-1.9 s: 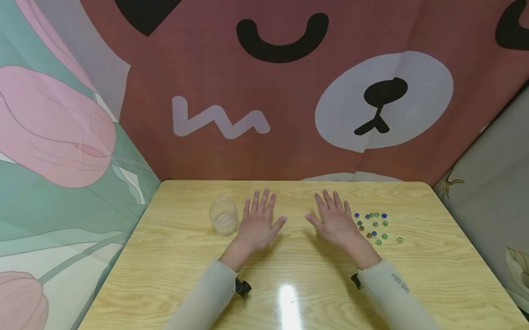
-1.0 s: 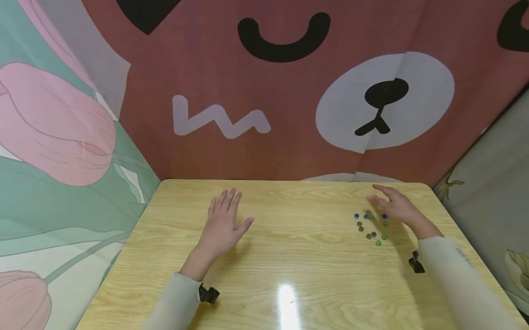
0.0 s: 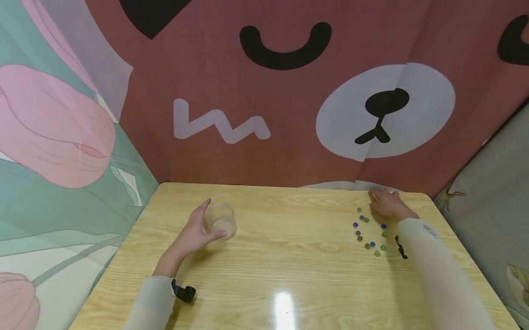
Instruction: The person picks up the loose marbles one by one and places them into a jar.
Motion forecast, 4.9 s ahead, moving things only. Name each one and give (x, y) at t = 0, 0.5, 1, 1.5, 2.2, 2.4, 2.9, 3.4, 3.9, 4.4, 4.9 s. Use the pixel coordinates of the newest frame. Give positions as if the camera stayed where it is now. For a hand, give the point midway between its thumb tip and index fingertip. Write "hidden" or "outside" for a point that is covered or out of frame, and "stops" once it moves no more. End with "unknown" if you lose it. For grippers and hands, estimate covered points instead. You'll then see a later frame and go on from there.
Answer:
green glass marble: (373, 199) (372, 197) (376, 202) (379, 206) (378, 207) (378, 207) (377, 205) (377, 203) (374, 205) (370, 210) (365, 212)
left hand: (220, 215) (220, 221) (222, 222) (226, 224) (229, 227) stops
right hand: (373, 197) (373, 198) (378, 204) (382, 206) (382, 208) (383, 208) (379, 204) (379, 204) (376, 207) (373, 211) (367, 215)

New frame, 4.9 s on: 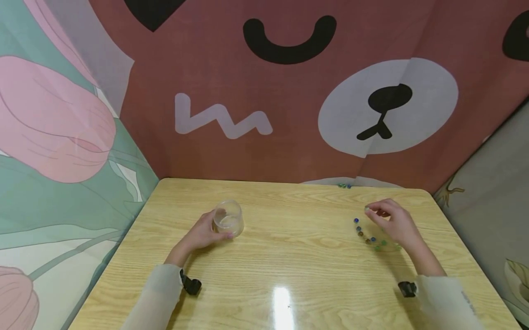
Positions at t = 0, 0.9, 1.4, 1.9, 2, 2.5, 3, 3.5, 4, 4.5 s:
green glass marble: (367, 208) (355, 214) (348, 216) (339, 216) (338, 216) (331, 216) (320, 217) (315, 218) (307, 217) (295, 218)
right hand: (369, 211) (356, 216) (349, 217) (341, 218) (339, 218) (332, 218) (322, 219) (317, 219) (309, 220) (295, 220)

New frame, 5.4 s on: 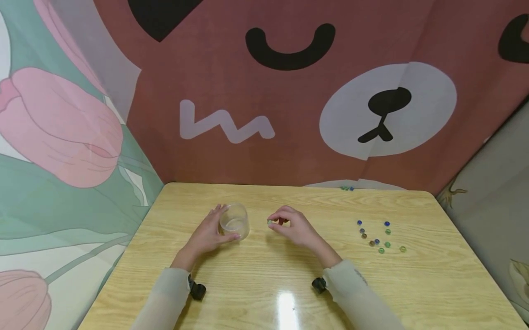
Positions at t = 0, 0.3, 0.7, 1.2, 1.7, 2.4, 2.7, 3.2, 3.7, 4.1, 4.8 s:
green glass marble: (269, 222) (266, 220) (261, 218) (256, 219) (250, 217) (245, 216) (243, 218) (240, 216) (237, 215) (235, 215) (235, 233)
right hand: (270, 224) (266, 222) (262, 221) (257, 221) (251, 219) (245, 218) (244, 219) (241, 218) stops

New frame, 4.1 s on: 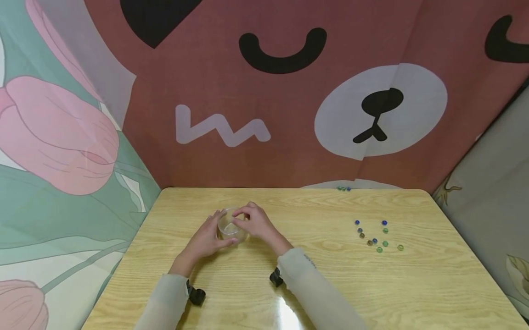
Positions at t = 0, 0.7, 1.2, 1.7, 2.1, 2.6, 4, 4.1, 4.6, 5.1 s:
green glass marble: (233, 218) (233, 236) stops
right hand: (234, 219) (237, 217) (246, 212) (266, 208) (274, 209) (286, 210) (340, 206) (347, 206) (375, 211) (392, 219)

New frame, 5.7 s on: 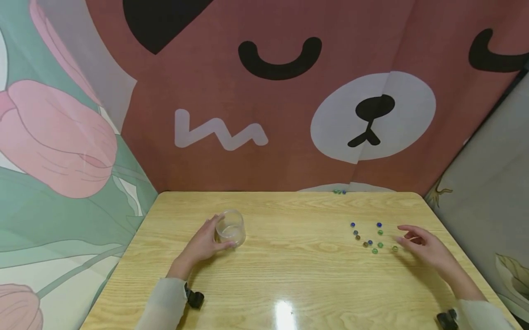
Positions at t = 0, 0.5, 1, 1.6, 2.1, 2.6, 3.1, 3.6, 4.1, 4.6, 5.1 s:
yellow-green glass marble: (394, 249) (394, 249) (394, 249) (395, 249) (394, 248) (397, 234) (388, 228) (378, 224) (368, 222) (358, 219) (345, 215)
right hand: (400, 233) (402, 242) (399, 247) (396, 249) (396, 248) (397, 234) (389, 228) (378, 224) (368, 222) (358, 218) (346, 216)

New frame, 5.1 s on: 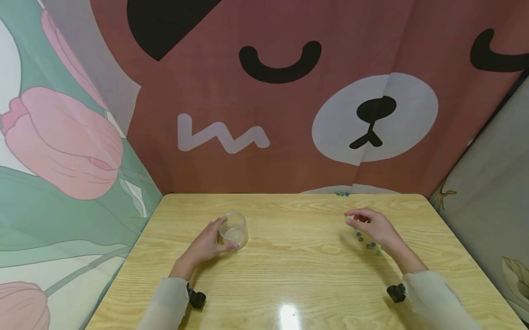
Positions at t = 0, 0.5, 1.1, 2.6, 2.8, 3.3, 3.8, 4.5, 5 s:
yellow-green glass marble: (347, 217) (337, 215) (317, 214) (260, 218) (251, 219) (237, 223) (235, 224) (236, 240) (236, 240)
right hand: (348, 218) (337, 215) (318, 215) (261, 219) (251, 220) (238, 225) (236, 225) (249, 216) (272, 209)

